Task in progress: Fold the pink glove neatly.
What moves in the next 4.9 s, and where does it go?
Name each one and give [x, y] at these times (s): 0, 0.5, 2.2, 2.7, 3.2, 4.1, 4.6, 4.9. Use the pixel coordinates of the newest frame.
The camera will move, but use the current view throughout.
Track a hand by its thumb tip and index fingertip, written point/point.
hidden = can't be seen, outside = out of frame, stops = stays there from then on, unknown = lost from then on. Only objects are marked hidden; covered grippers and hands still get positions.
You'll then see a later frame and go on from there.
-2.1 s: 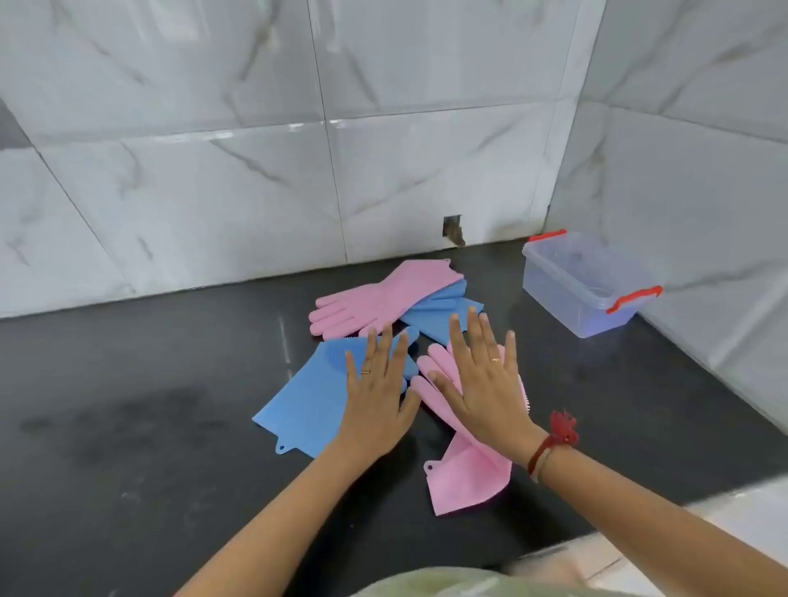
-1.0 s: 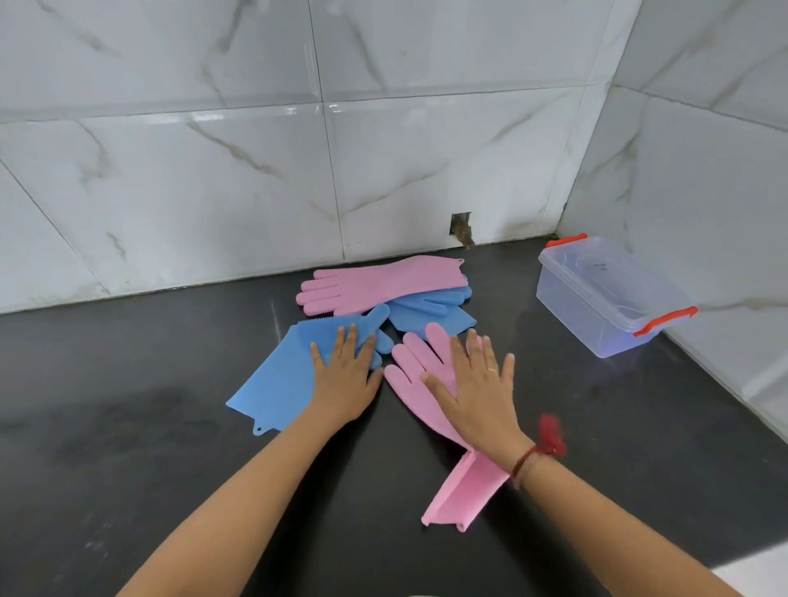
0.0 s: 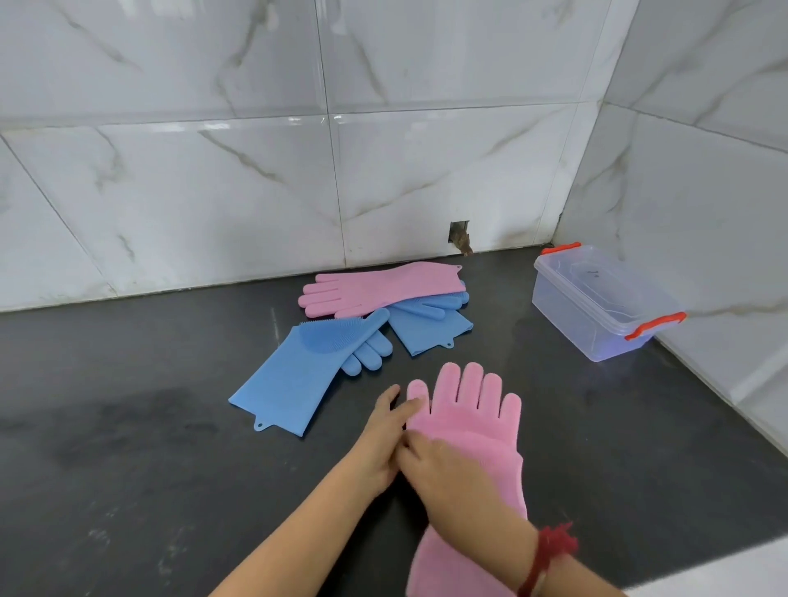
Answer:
pink silicone glove: [480, 455] [450, 428] [425, 500] [425, 500] hidden hidden hidden hidden
pink silicone glove: [384, 287] [384, 287] hidden hidden hidden [451, 445] [453, 459] [450, 462]
left hand: [424, 392]/[414, 386] [410, 399]/[393, 357] unknown
right hand: [419, 466]/[394, 434] [393, 496]/[396, 453] unknown

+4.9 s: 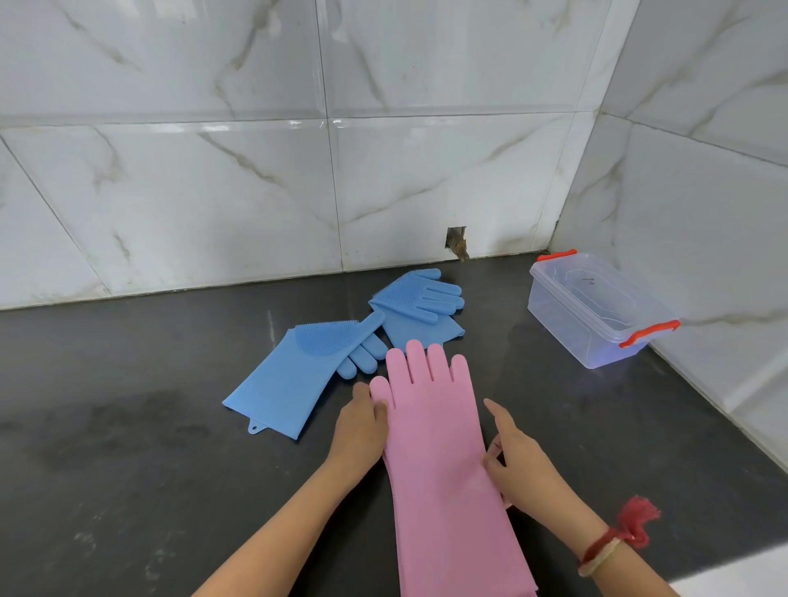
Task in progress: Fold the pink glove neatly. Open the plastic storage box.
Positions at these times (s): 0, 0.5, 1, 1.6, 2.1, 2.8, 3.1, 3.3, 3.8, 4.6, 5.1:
pink silicone glove: hidden [447, 490] [439, 468] [434, 457] [438, 443] [421, 417] [442, 409] [381, 406] [381, 406] [454, 430] [454, 430]
pink silicone glove: [443, 468] [442, 473] [427, 407] [426, 393] [426, 390] [416, 398] [404, 382] [400, 382] [400, 383] hidden hidden
left hand: [380, 396]/[374, 396] [377, 550]/[421, 540] [416, 527]/[401, 507] [403, 459]/[406, 413] [411, 456]/[420, 420] [415, 408]/[377, 378] [442, 425]/[436, 380] [450, 429]/[440, 371] [469, 470]/[445, 374] [526, 352]/[512, 291] [553, 366]/[552, 309]
right hand: [483, 452]/[484, 394] [527, 555]/[486, 547] [476, 450]/[476, 462] [481, 449]/[451, 419] [476, 481]/[450, 421] [456, 401]/[465, 382] [460, 409]/[448, 373] [430, 399]/[422, 366] [417, 410]/[429, 364] [638, 354]/[625, 311] [675, 369]/[645, 347]

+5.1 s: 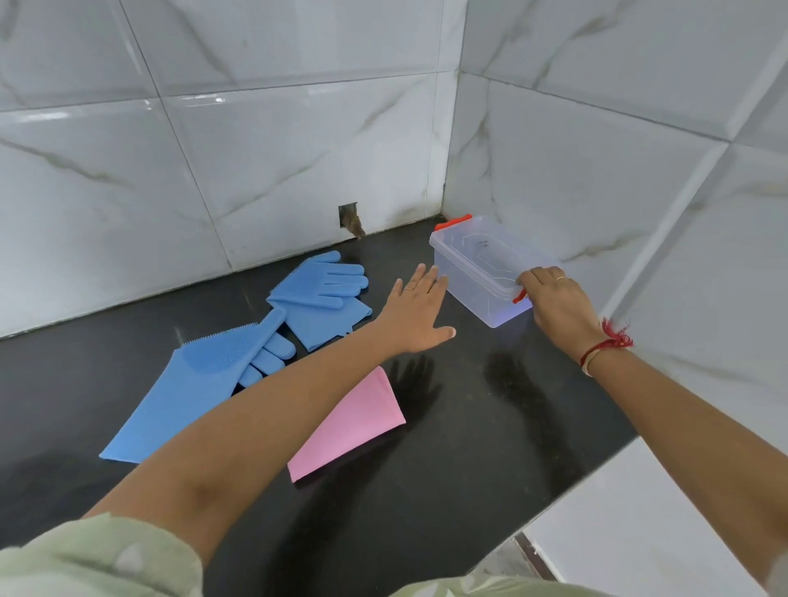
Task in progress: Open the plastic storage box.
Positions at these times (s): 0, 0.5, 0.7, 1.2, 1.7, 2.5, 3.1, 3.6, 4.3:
clear plastic box lid: [489, 255] [515, 288] [518, 290] [498, 278] [509, 277] [496, 268] [514, 291] [512, 292] [529, 248]
clear plastic box with red latches: [484, 283] [510, 320] [511, 324] [505, 325] [501, 324] [494, 317] [500, 325] [503, 325] [459, 277]
left hand: [456, 327]/[446, 272] [489, 345]/[494, 282] [489, 348]/[495, 284] [487, 345]/[495, 283] [460, 246]/[451, 260] [461, 261]/[455, 274] [463, 261]/[455, 270] [457, 264]/[450, 269] [418, 229]/[411, 244]
right hand: [555, 306]/[530, 291] [556, 345]/[549, 339] [563, 367]/[562, 363] [502, 277]/[509, 264] [466, 298]/[483, 279] [477, 273]/[489, 286] [476, 249]/[466, 251] [480, 249]/[465, 249] [579, 226]/[568, 205]

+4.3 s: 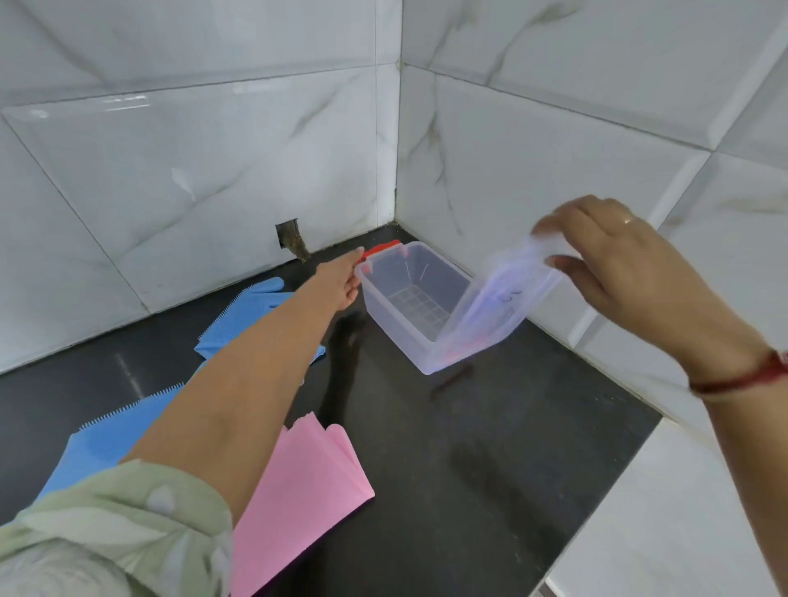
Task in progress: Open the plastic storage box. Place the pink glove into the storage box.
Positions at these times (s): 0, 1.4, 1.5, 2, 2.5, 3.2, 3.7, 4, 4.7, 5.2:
pink silicone glove: [302, 495] [321, 513] [317, 494] [294, 481] [314, 527] [277, 486] [339, 320] [398, 275] [404, 314] [396, 329]
pink silicone glove: [335, 436] [334, 447] [281, 443] [273, 445] [291, 461] [288, 418] [367, 270] [420, 237] [418, 286] hidden
clear plastic box lid: [505, 295] [505, 433] [501, 441] stops
clear plastic box with red latches: [421, 305] [386, 329] stops
left hand: [369, 250]/[363, 266] [346, 475]/[337, 420] [342, 549]/[318, 454] [287, 506]/[279, 449] [306, 578]/[310, 490] [206, 464]/[257, 458] [336, 286]/[337, 276] [400, 247]/[392, 241] [396, 291]/[391, 285] [394, 279]/[396, 266]
right hand: [556, 256]/[542, 231] [559, 503]/[524, 483] [495, 480]/[468, 470] [339, 448]/[343, 445] [313, 477]/[318, 500] [317, 465]/[310, 442] [372, 303]/[368, 285] [430, 272]/[423, 259] [421, 310]/[421, 308] [418, 297]/[420, 306]

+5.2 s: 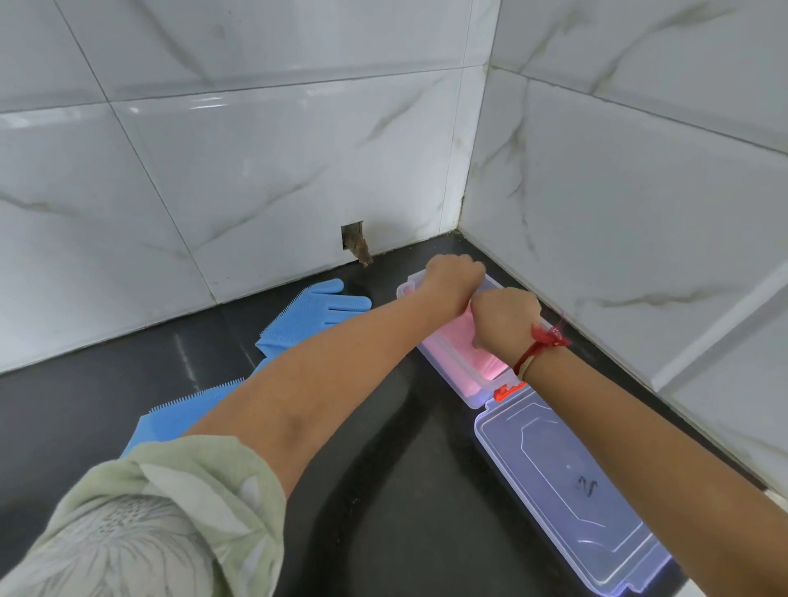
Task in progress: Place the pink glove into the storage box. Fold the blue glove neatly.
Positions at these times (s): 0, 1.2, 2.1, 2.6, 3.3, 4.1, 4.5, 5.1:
blue silicone glove: [179, 418] [126, 483] [90, 510] [90, 510] [124, 490] [390, 562] [349, 525] [359, 522]
blue silicone glove: [305, 318] [304, 343] [379, 521] [361, 518] [446, 580] stops
left hand: [459, 293]/[462, 279] [230, 456]/[229, 406] [291, 442]/[326, 403] [309, 472]/[301, 440] [105, 377]/[97, 421] [304, 549]/[336, 523] [300, 454]/[295, 436] [290, 473]/[287, 458]
right hand: [484, 315]/[487, 327] [328, 343]/[321, 326] [358, 279]/[336, 262] [353, 420]/[351, 388] [230, 520]/[202, 537] [347, 503]/[321, 484] [330, 414]/[332, 387] [345, 417]/[352, 368]

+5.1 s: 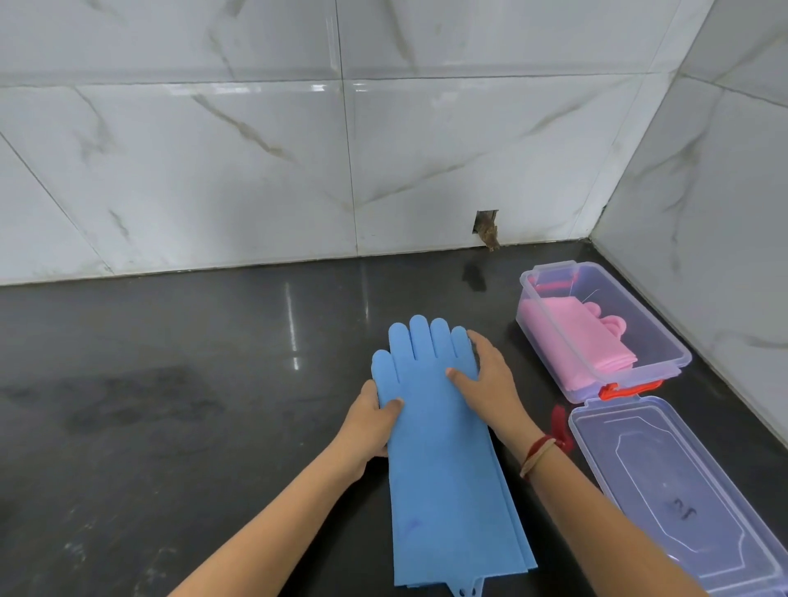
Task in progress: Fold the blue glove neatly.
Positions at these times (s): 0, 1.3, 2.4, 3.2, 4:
blue silicone glove: [446, 455] [441, 459] [434, 375] [433, 370] [423, 381]
blue silicone glove: [515, 527] hidden [437, 427] [439, 421] [423, 395]
left hand: [401, 395]/[398, 384] [393, 504]/[412, 475] [400, 412]/[370, 446] [400, 439]/[416, 392] [374, 364]/[367, 368]
right hand: [451, 369]/[465, 331] [497, 505]/[467, 479] [471, 410]/[491, 435] [467, 479]/[456, 393] [461, 381]/[468, 355]

